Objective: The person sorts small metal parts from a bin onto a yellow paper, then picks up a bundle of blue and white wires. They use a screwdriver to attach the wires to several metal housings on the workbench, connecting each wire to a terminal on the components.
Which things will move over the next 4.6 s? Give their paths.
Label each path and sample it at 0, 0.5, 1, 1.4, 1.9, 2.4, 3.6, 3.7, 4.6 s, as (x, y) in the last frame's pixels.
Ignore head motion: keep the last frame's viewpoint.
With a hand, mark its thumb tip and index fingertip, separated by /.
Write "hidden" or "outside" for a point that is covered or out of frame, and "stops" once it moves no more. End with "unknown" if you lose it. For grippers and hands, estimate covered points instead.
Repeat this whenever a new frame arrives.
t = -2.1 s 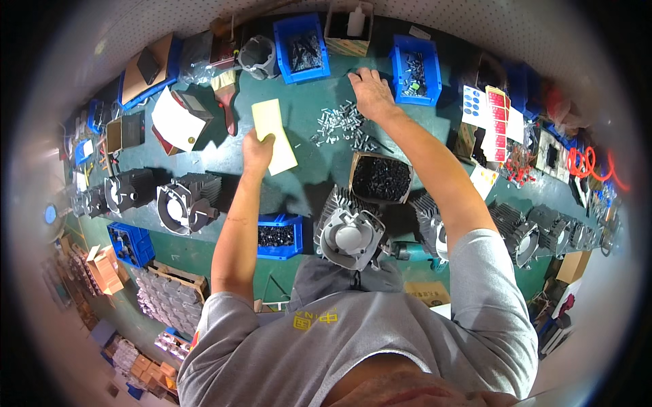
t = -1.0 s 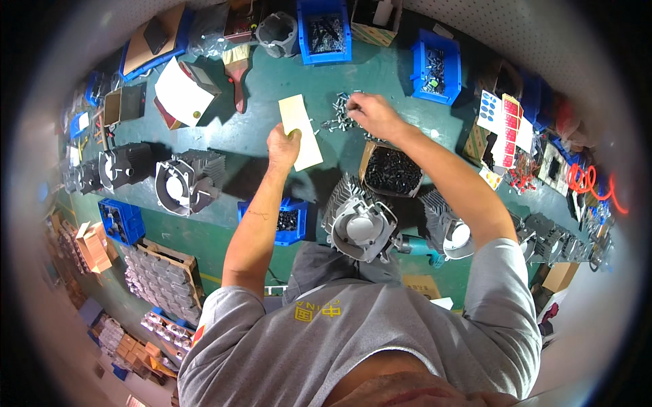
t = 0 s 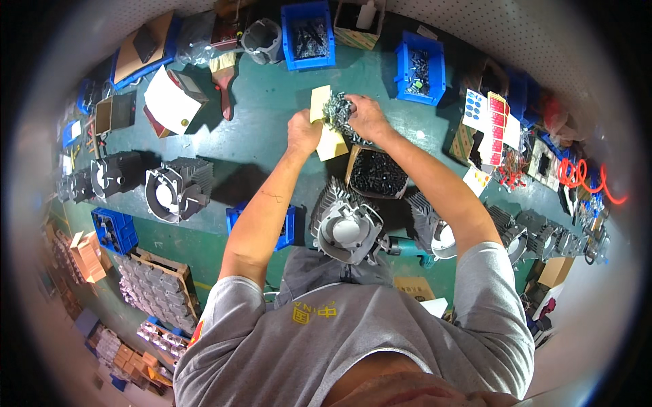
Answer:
yellow paper sheet: (327, 126) (322, 126) (349, 103) (406, 76) (365, 83) (315, 160) (311, 146) (311, 147) (312, 138)
large bunch of silver screws: (339, 113) (330, 115) (359, 93) (414, 66) hidden hidden hidden hidden hidden
left hand: (319, 121)/(315, 119) (320, 123)/(323, 116) (349, 104)/(353, 96) (404, 72)/(403, 70) (361, 79)/(361, 76) (311, 156)/(307, 151) (311, 138)/(307, 136) (310, 139)/(306, 137) (313, 131)/(306, 130)
right hand: (355, 114)/(346, 97) (339, 119)/(333, 103) (370, 98)/(366, 82) (419, 63)/(417, 64) (428, 106)/(425, 102) (428, 177)/(428, 170) (404, 78)/(400, 71) (406, 77)/(401, 70) (435, 78)/(438, 71)

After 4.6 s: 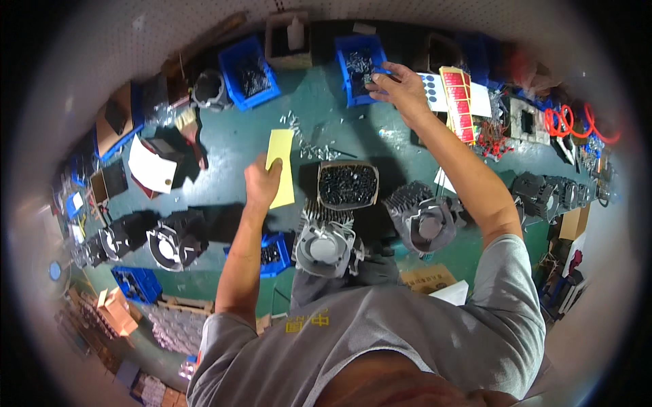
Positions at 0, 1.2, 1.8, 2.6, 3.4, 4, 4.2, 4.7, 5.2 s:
yellow paper sheet: (281, 167) (302, 166) (296, 172) (315, 81) (281, 143) (281, 156) stops
small round metal cap: hidden hidden (382, 128) (341, 126) stops
left hand: (279, 161)/(274, 161) (298, 165)/(291, 165) (293, 169)/(286, 169) (294, 97)/(302, 82) (269, 151)/(276, 136) (271, 160)/(274, 146) stops
right hand: (377, 75)/(382, 65) (414, 157)/(412, 153) (384, 135)/(384, 126) (347, 119)/(345, 114) (365, 63)/(360, 60) (374, 82)/(371, 83) (377, 83)/(375, 83) (374, 73)/(368, 72) (400, 59)/(398, 61)

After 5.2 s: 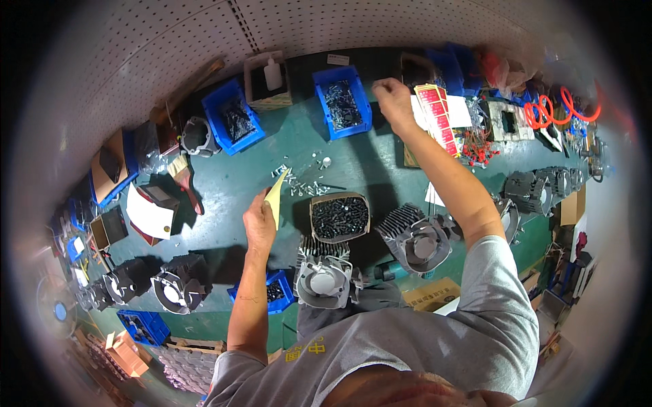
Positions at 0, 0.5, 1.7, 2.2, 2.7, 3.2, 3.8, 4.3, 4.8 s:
yellow paper sheet: (276, 196) (277, 198) (270, 197) (251, 215) (214, 259) (256, 279) (257, 279) (260, 213) (275, 189)
left hand: (265, 202)/(266, 189) (267, 205)/(270, 192) (262, 209)/(262, 193) (245, 231)/(243, 217) (212, 272)/(204, 259) (253, 293)/(250, 278) (254, 292)/(252, 282) (252, 215)/(252, 213) (266, 190)/(267, 185)
right hand: (375, 86)/(374, 87) (342, 100)/(338, 99) (356, 100)/(353, 106) (322, 154)/(314, 155) (295, 204)/(290, 195) (164, 231)/(169, 234) (196, 182)/(200, 175) (354, 172)/(353, 166) (343, 183)/(340, 178)

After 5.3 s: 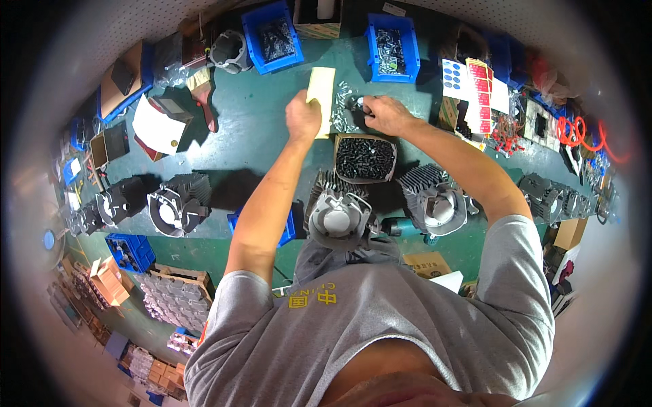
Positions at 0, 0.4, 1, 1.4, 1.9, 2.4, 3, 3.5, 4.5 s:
yellow paper sheet: (321, 101) (304, 117) (315, 93) (314, 107) (302, 108) (300, 116) (314, 112) (326, 99) (365, 51)
left hand: (313, 100)/(311, 98) (298, 114)/(285, 110) (309, 88)/(301, 90) (308, 105)/(300, 106) (298, 105)/(289, 109) (297, 113)/(289, 117) (310, 111)/(305, 108) (322, 104)/(318, 101) (354, 50)/(355, 49)
right hand: (371, 116)/(369, 109) (368, 132)/(366, 123) (344, 109)/(344, 100) (358, 130)/(361, 117) (379, 123)/(383, 113) (347, 112)/(351, 104) (367, 102)/(347, 74) (343, 105)/(334, 93) (406, 51)/(401, 36)

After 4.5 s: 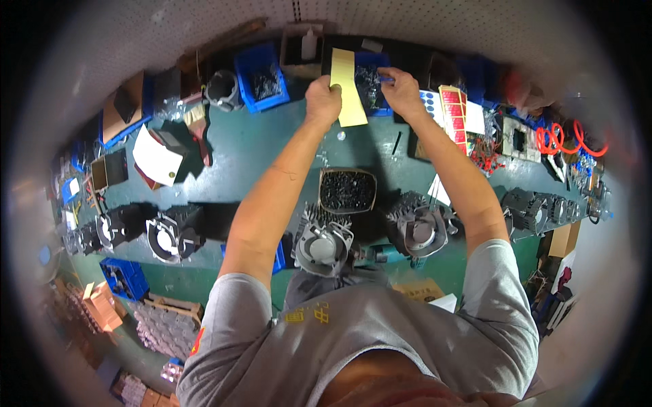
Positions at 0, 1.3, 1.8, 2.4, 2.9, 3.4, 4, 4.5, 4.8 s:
yellow paper sheet: (346, 89) (292, 158) (303, 139) (296, 139) (301, 138) (308, 136) (331, 95) (352, 70) (333, 79)
left hand: (336, 88)/(337, 87) (289, 163)/(289, 157) (297, 144)/(295, 142) (292, 145)/(288, 144) (298, 144)/(293, 143) (305, 142)/(299, 140) (327, 101)/(328, 95) (353, 72)/(351, 68) (332, 84)/(333, 73)
right hand: (383, 86)/(379, 72) (329, 143)/(320, 129) (327, 155)/(323, 136) (336, 158)/(338, 140) (336, 125)/(320, 113) (333, 144)/(325, 133) (353, 108)/(346, 97) (379, 77)/(380, 63) (414, 80)/(412, 68)

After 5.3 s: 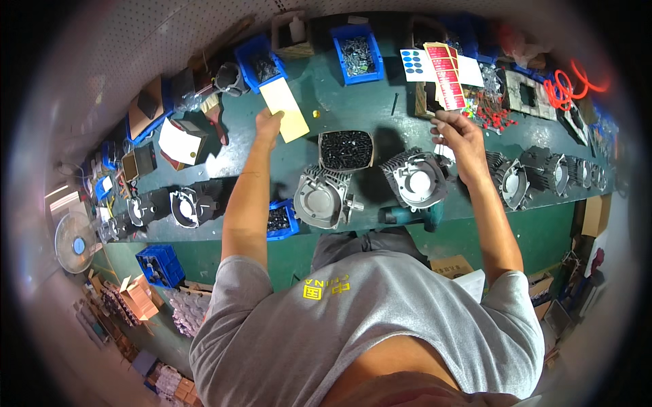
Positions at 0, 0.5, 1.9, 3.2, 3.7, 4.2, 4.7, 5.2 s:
yellow paper sheet: (284, 109) (320, 57) stops
blue bin of black screws: (280, 220) (280, 220) (280, 220) (280, 220) (280, 220) (270, 219) (267, 210) (270, 132)
left hand: (283, 113)/(284, 109) (320, 116)/(318, 113) (318, 183)/(317, 175) (305, 258)/(307, 265) (310, 229)/(312, 231) (276, 210)/(281, 219) (283, 209)/(284, 206) (274, 139)/(275, 145)
right hand: (442, 124)/(436, 115) (463, 140)/(459, 132) (443, 247)/(442, 243) (442, 255)/(442, 249) (470, 263)/(469, 266) (463, 245)/(462, 241) (430, 243)/(429, 239) (432, 260)/(432, 255)

